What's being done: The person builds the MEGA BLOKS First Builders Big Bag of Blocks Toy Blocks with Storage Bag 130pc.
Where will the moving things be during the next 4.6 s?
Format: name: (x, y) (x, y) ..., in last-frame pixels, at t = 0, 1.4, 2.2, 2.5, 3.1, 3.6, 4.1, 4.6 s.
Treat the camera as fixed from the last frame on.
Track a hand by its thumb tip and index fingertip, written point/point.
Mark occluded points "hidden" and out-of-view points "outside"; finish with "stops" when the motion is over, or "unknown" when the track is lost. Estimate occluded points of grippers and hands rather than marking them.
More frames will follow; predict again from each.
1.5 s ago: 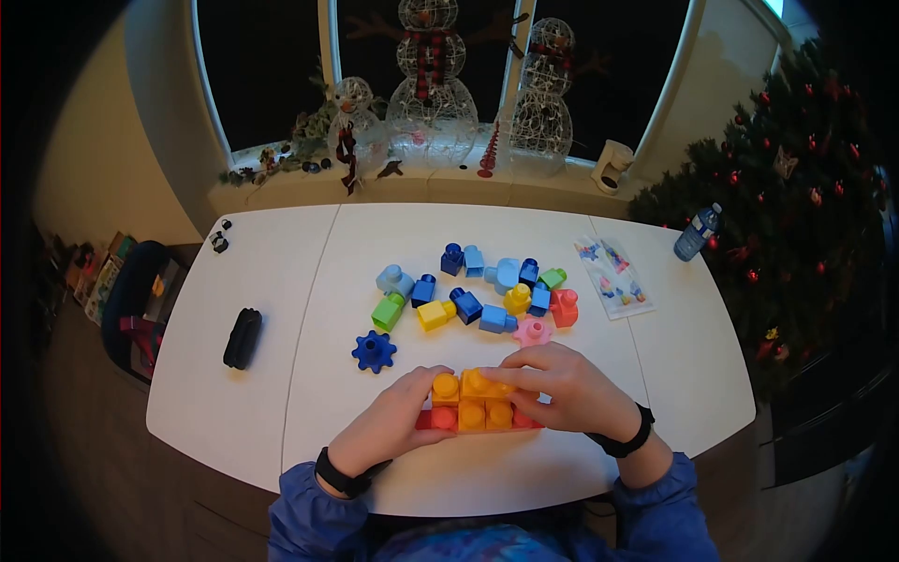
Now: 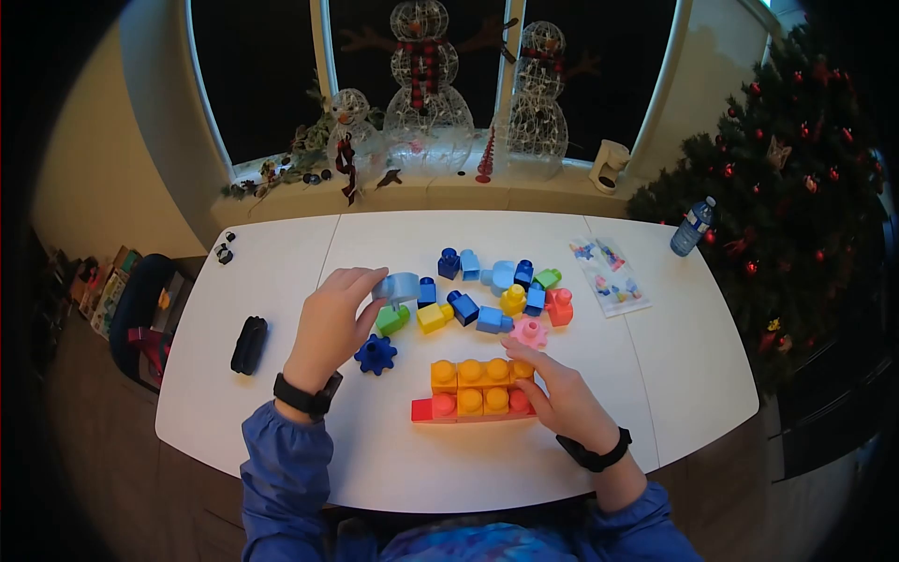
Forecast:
light blue block with axle peg: (398, 288) (458, 397) stops
coral block with axle peg: (559, 306) (558, 304) (513, 396) (505, 393) stops
left hand: (377, 301)/(384, 275) (445, 414)/(452, 389) (442, 420)/(445, 389) (439, 419)/(446, 389) (447, 420)/(444, 374) (451, 423)/(437, 357) (433, 323)/(427, 305) (420, 327)/(423, 290)
right hand: (521, 382)/(509, 350) (553, 309)/(566, 275) (537, 409)/(530, 380) (522, 406)/(518, 386) (517, 413)/(514, 391) stops

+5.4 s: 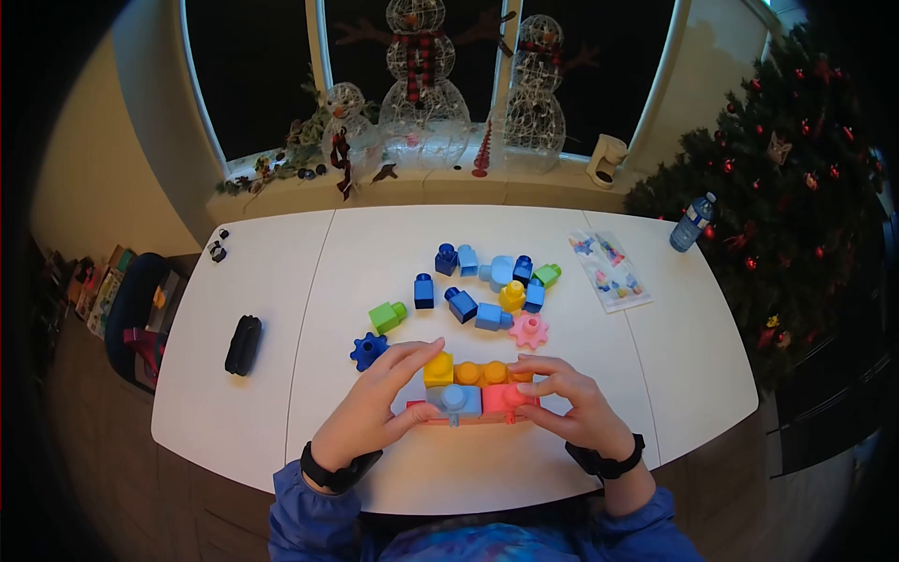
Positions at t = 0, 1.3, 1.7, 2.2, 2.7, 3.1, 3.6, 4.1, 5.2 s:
dark blue block: (461, 303) (478, 351) (468, 367) stops
dark blue block: (523, 268) (523, 268) (523, 268) (523, 268) (515, 266) (507, 297) (498, 364) stops
yellow block: (511, 295) (511, 295) (511, 295) (511, 295) (511, 295) (511, 295) (511, 295) (508, 295) (526, 363)
left hand: (438, 411)/(442, 343) (456, 421)/(439, 345) stops
right hand: (518, 416)/(517, 394) (490, 367)/(485, 321) (482, 382)/(469, 357) (519, 263)/(525, 251) (510, 272)/(525, 250) (525, 314)/(520, 269) (519, 378)/(513, 360) (514, 295)/(520, 281) (532, 381)/(533, 360)

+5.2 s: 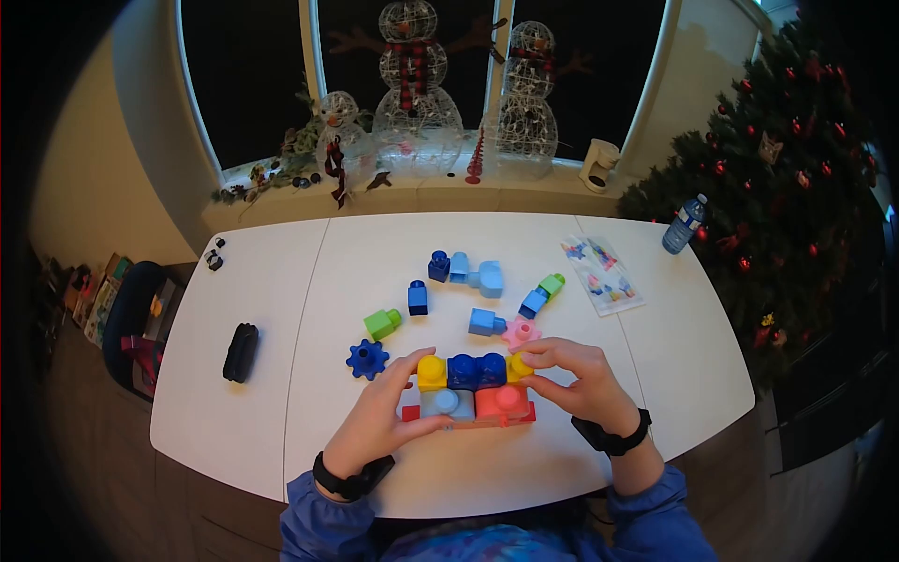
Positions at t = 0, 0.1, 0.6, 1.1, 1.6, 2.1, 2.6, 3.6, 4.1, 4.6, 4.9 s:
green block: (382, 323) (382, 323) (385, 320) (423, 356) (430, 361) stops
dark blue block: (438, 266) (438, 266) (438, 266) (438, 266) (438, 266) (438, 266) (439, 267) (465, 362) stops
dark blue block: (417, 298) (417, 298) (417, 298) (417, 298) (417, 298) (417, 298) (417, 298) (417, 298) (418, 297) (444, 267) (477, 285)
left hand: (447, 426)/(431, 350) (445, 422)/(432, 350) (385, 329)/(377, 315) (413, 379)/(408, 343) (421, 387)/(416, 350) (445, 395)/(422, 344) (439, 388)/(425, 354) (429, 381)/(417, 343) (427, 300)/(401, 283) (432, 284)/(433, 252) (457, 312)/(464, 262)
right hand: (524, 384)/(525, 363) (523, 385)/(524, 363) (523, 384)/(525, 361) (522, 384)/(525, 362) (522, 384)/(525, 362) (481, 269)/(476, 249) (441, 266)/(433, 256) (486, 378)/(469, 349) (522, 385)/(519, 355) (526, 336)/(524, 289) (481, 314)/(477, 250)

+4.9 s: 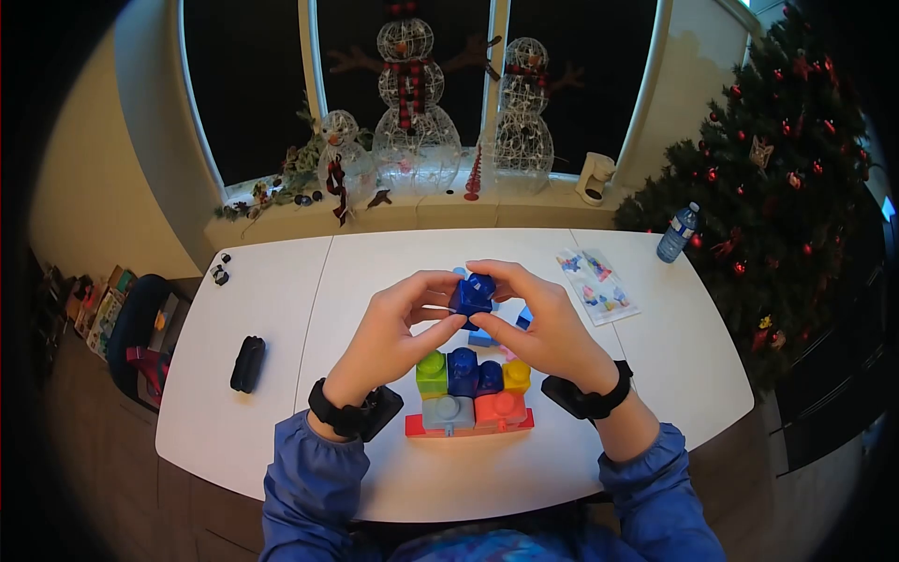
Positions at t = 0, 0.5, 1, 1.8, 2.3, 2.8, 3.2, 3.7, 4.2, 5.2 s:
dark blue block: (473, 296) (497, 362) (489, 365) stops
green block: (547, 297) (547, 297) (547, 297) (549, 302) (522, 366) (522, 366) (521, 363) (519, 355) stops
medium blue block: (524, 318) (524, 318) (524, 318) (524, 318) (524, 318) (524, 318) (524, 318) (524, 318) (534, 294) (460, 346)
left hand: (456, 322)/(461, 276) (450, 396)/(448, 349) (454, 400)/(448, 348) (460, 415)/(446, 361) (461, 415)/(447, 360) (460, 418)/(432, 338) (463, 413)/(431, 339) (457, 406)/(436, 348) (455, 383)/(445, 349) (455, 382)/(443, 350)
right hand: (477, 323)/(472, 264) (504, 383)/(497, 340) (533, 316)/(522, 285) (556, 319)/(550, 279) (525, 375)/(513, 339) (521, 384)/(513, 339) (517, 382)/(513, 335) (534, 302)/(543, 286) (528, 296)/(537, 282) (474, 324)/(457, 299)

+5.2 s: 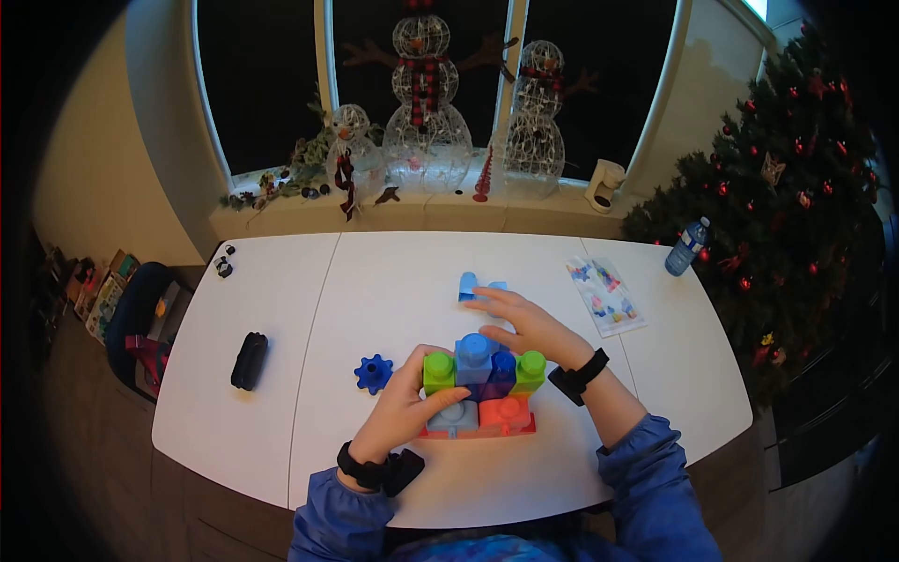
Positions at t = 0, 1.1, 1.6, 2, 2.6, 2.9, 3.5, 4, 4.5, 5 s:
medium blue block: hidden (536, 306) (505, 353) (506, 368) stops
wide rounded light blue block: (497, 287) (497, 287) (497, 287) (497, 287) (492, 300) (507, 274) (495, 300) (494, 338) stops
left hand: (464, 393)/(453, 359) (463, 393)/(452, 362) (466, 392)/(452, 359) (469, 390)/(458, 339) (473, 388)/(463, 349) (462, 374)/(458, 335) (483, 323)/(479, 275) (477, 362)/(480, 317) (468, 399)/(454, 322) (462, 395)/(451, 353)
right hand: (484, 332)/(468, 306) (530, 326)/(541, 267) (496, 381)/(481, 329) (498, 302)/(495, 271) (486, 319)/(494, 288) (501, 293)/(508, 260) (525, 295)/(492, 283) (509, 363)/(504, 313) (489, 283)/(486, 244) (468, 307)/(464, 296)

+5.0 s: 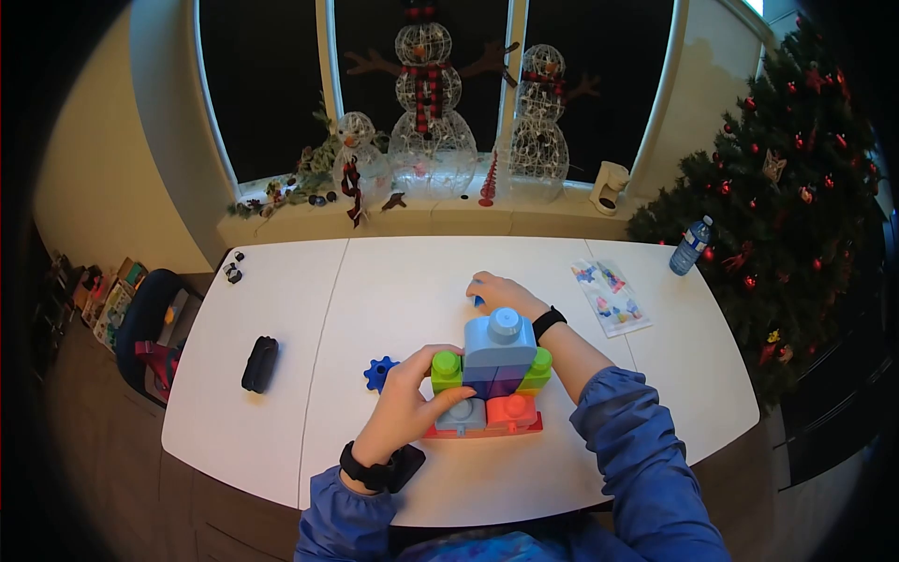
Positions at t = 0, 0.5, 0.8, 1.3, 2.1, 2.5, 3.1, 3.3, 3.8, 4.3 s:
small light blue block: (478, 299) (515, 239) (529, 298) (511, 303) stops
dark blue gear wheel: (379, 374) (379, 374) (379, 374) (379, 374) (388, 375) (441, 434) (463, 442) (460, 436) (458, 428) (458, 428)
left hand: (470, 394)/(458, 352) (473, 392)/(460, 354) (472, 389)/(460, 352) (472, 391)/(463, 346) (385, 382)/(379, 365) (442, 457)/(426, 432) (460, 463)/(449, 448) (456, 455)/(442, 441) (455, 450)/(439, 427) (465, 448)/(446, 346)
right hand: (475, 309)/(471, 299) (509, 257)/(515, 215) (520, 326)/(527, 259) (507, 340)/(512, 278) (533, 368)/(534, 347) stops

